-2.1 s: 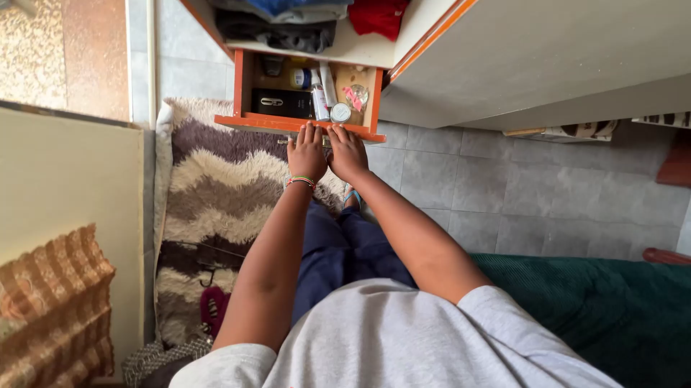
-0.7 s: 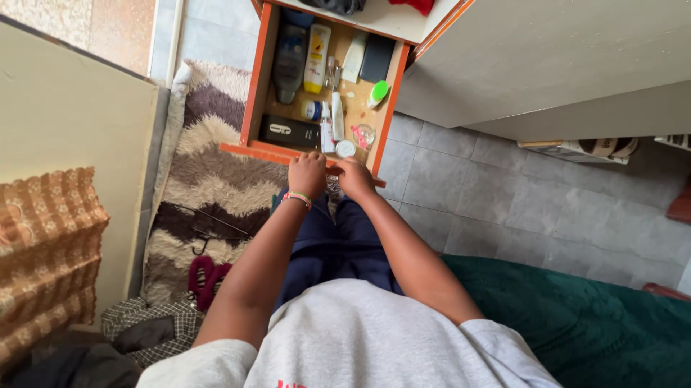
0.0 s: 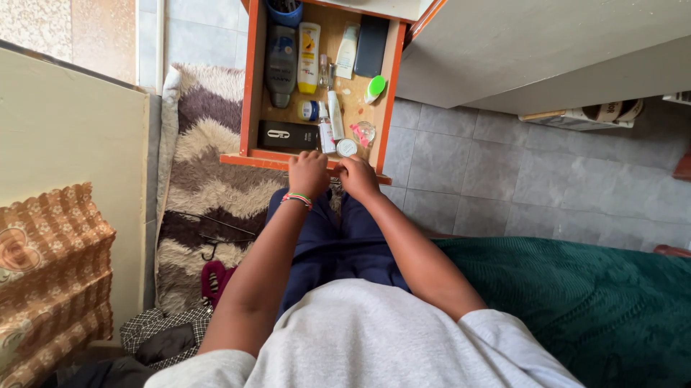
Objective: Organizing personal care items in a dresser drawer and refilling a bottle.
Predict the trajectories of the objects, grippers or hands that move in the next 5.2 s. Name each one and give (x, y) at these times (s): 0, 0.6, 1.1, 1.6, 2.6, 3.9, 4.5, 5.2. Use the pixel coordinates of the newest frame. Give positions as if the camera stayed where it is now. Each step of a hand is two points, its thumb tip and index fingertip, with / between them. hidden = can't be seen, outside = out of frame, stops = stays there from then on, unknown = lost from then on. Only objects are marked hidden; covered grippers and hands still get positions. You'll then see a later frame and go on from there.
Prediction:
orange-edged wooden drawer: (318, 88) (323, 85) (324, 62) (321, 84) (311, 91) stops
cream tube with pale green cap: (345, 54) (345, 54) (345, 54) (345, 54) (345, 54) (355, 46) (345, 105) (339, 106)
bottle with bright green cap: (375, 89) (375, 89) (375, 89) (375, 89) (375, 89) (375, 89) (375, 89) (337, 43)
left hand: (322, 171)/(322, 164) (318, 173)/(318, 171) (326, 139)/(321, 141) (316, 163)/(314, 165) (324, 147)/(319, 153) (356, 60)/(344, 50) (345, 117)/(338, 109) (345, 58)/(331, 38)
right hand: (342, 170)/(339, 167) (341, 177)/(339, 166) (341, 149)/(343, 138) (338, 173)/(336, 161) (346, 156)/(347, 151) (374, 96)/(371, 75) (370, 96)/(368, 78) (353, 66)/(362, 33)

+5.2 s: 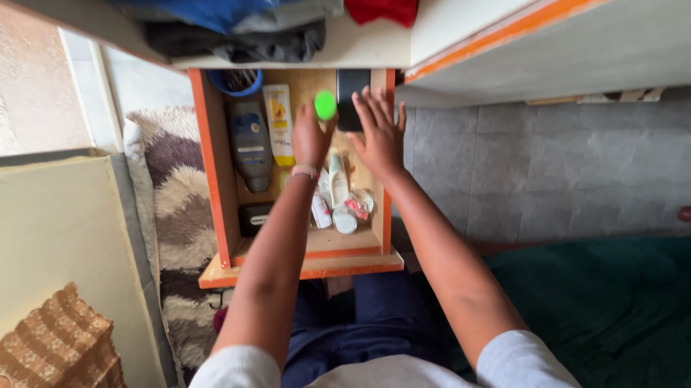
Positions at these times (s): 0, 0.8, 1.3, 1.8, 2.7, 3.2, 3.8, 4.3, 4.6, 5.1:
bottle with bright green cap: (325, 108) hidden hidden hidden hidden hidden (321, 141) stops
clear spray bottle with white label: (320, 209) (320, 209) (320, 209) (320, 209) (320, 209) (322, 211) (331, 153) (337, 168) (338, 179) (309, 178)
left hand: (336, 115)/(315, 94) (345, 79)/(332, 68) (329, 149)/(322, 139) (328, 150)/(326, 139) (299, 140)/(301, 134) (307, 137)/(300, 130) (278, 122)/(266, 118) (292, 121)/(302, 127) (296, 121)/(303, 128) (316, 134)/(308, 117)
right hand: (349, 132)/(356, 95) (373, 131)/(362, 128) (375, 135)/(367, 133) unknown

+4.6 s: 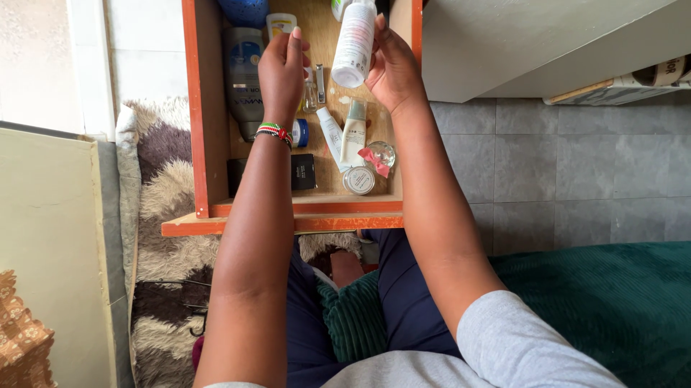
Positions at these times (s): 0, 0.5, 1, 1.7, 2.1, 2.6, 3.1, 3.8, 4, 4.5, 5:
clear spray bottle with white label: (354, 45) (314, 62) (259, 80) (212, 43) (271, 64) (307, 56) (308, 52) (323, 56) (319, 52) (320, 53) (326, 48)
grey Nivea lotion bottle: (243, 79) (243, 79) (243, 79) (243, 79) (241, 69) (239, 59) (220, 60) (273, 35) (285, 33) (302, 36) (308, 41)
left hand: (297, 29)/(306, 50) (322, 38)/(311, 31) (256, 47)/(235, 47) (217, 28)/(201, 22) (264, 26)/(246, 21) (252, 89)/(231, 69) (226, 69)/(203, 73) (269, 43)/(253, 30) (280, 42)/(267, 28) (317, 58)/(293, 20) (332, 76)/(292, 10)
right hand: (385, 20)/(358, 20) (322, 59)/(328, 48) (318, 95)/(328, 84) (313, 99)/(324, 86) (293, 95)/(305, 51) (297, 69)/(311, 42) (297, 62)/(312, 38) (332, 39)/(318, 17) (331, 35)/(315, 8) (324, 39)/outside (320, 37)/outside

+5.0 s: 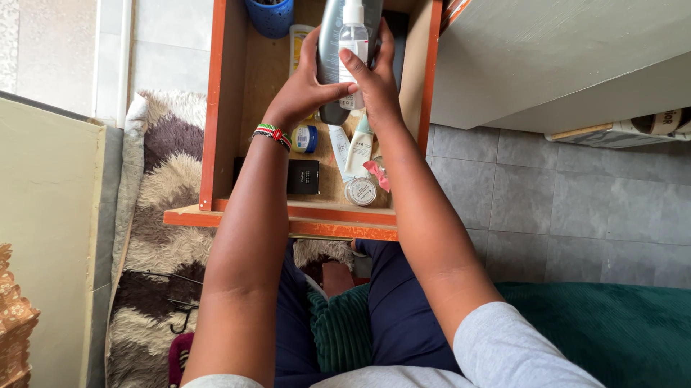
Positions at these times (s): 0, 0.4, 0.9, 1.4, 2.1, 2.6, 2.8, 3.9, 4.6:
clear spray bottle with white label: (353, 63) (376, 53) (385, 49) (387, 49) (383, 50) (388, 49) (392, 49) (379, 52) (375, 56)
grey Nivea lotion bottle: (336, 54) (361, 46) (373, 42) (375, 41) (371, 42) (372, 45) (374, 43) (359, 72) (356, 72)
white and yellow lotion bottle: (299, 52) (299, 52) (305, 60) (308, 44) (290, 16) (312, 16) (303, 13) (346, 47) (343, 44)
left hand: (355, 89)/(323, 24) (286, 33)/(278, 28) (310, 103)/(289, 94) (296, 67)/(274, 56) (225, 11)/(206, 6) (244, 19)/(245, 15) (243, 20)/(251, 15) (340, 66)/(333, 50) (340, 61)/(331, 37)
right hand: (348, 52)/(379, 18) (365, 41)/(404, 8) (373, 37)/(426, 9) (374, 37)/(424, 10) (372, 36)/(418, 9) (391, 31)/(425, 8) (394, 32)/(424, 12) (374, 37)/(405, 13) (369, 40)/(388, 19)

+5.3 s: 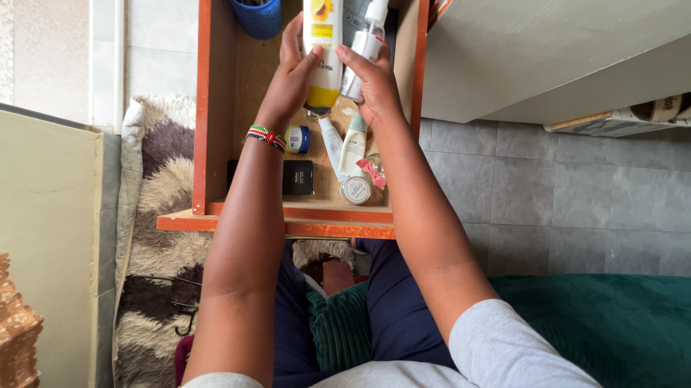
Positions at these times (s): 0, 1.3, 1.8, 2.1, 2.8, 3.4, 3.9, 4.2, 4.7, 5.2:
clear spray bottle with white label: (363, 59) outside outside outside hidden hidden hidden hidden hidden hidden
grey Nivea lotion bottle: (345, 43) outside outside outside stops
white and yellow lotion bottle: (322, 51) outside outside outside outside stops
small clear perfume vial: (312, 105) (312, 105) (312, 105) (312, 105) (312, 105) (312, 105) (312, 105) (268, 59) (279, 36) (276, 28)
left hand: (318, 46)/(302, 13) outside/(558, 378) outside outside (458, 305)/(450, 283) (256, 96)/(256, 94) (290, 92)/(276, 86) (290, 96)/(272, 91) (296, 55)/(311, 60) (296, 49)/(297, 45)
right hand: (342, 49)/(362, 27) outside outside outside (473, 304)/(457, 285) (317, 64)/(305, 62) (303, 46)/(302, 50) (306, 47)/(306, 47) (324, 22)/(311, 29) (342, 20)/(339, 18)

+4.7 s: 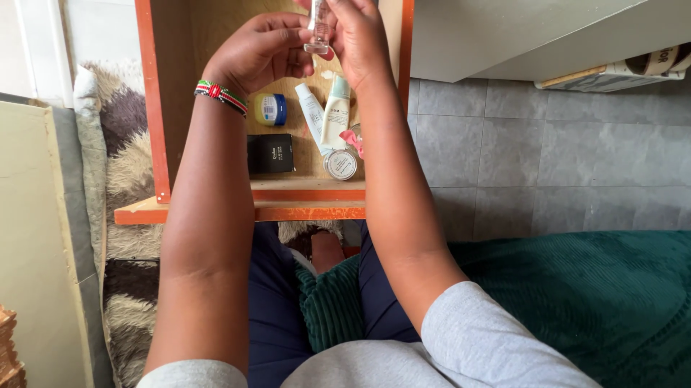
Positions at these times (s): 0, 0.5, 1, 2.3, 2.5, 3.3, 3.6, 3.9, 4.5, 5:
small clear perfume vial: (317, 27) (313, 12) (498, 158) hidden hidden hidden hidden hidden hidden hidden
small Vaseline jar with blue lid: (270, 109) (270, 109) (270, 109) (270, 109) (270, 109) (270, 109) (270, 109) (270, 109) (253, 144) (221, 85)
left hand: (306, 32)/(322, 36) (304, 23)/(304, 18) (449, 167)/(438, 135) outside outside (312, 189)/(308, 174) (250, 63)/(238, 55) (273, 112)/(261, 95) (268, 137)/(252, 120) (222, 67)/(207, 62)
right hand: outside outside (497, 135)/(510, 96) outside outside (368, 172)/(369, 170) (280, 34)/(291, 47) (264, 73)/(264, 75) (268, 78)/(270, 78) (246, 191)/(238, 155)

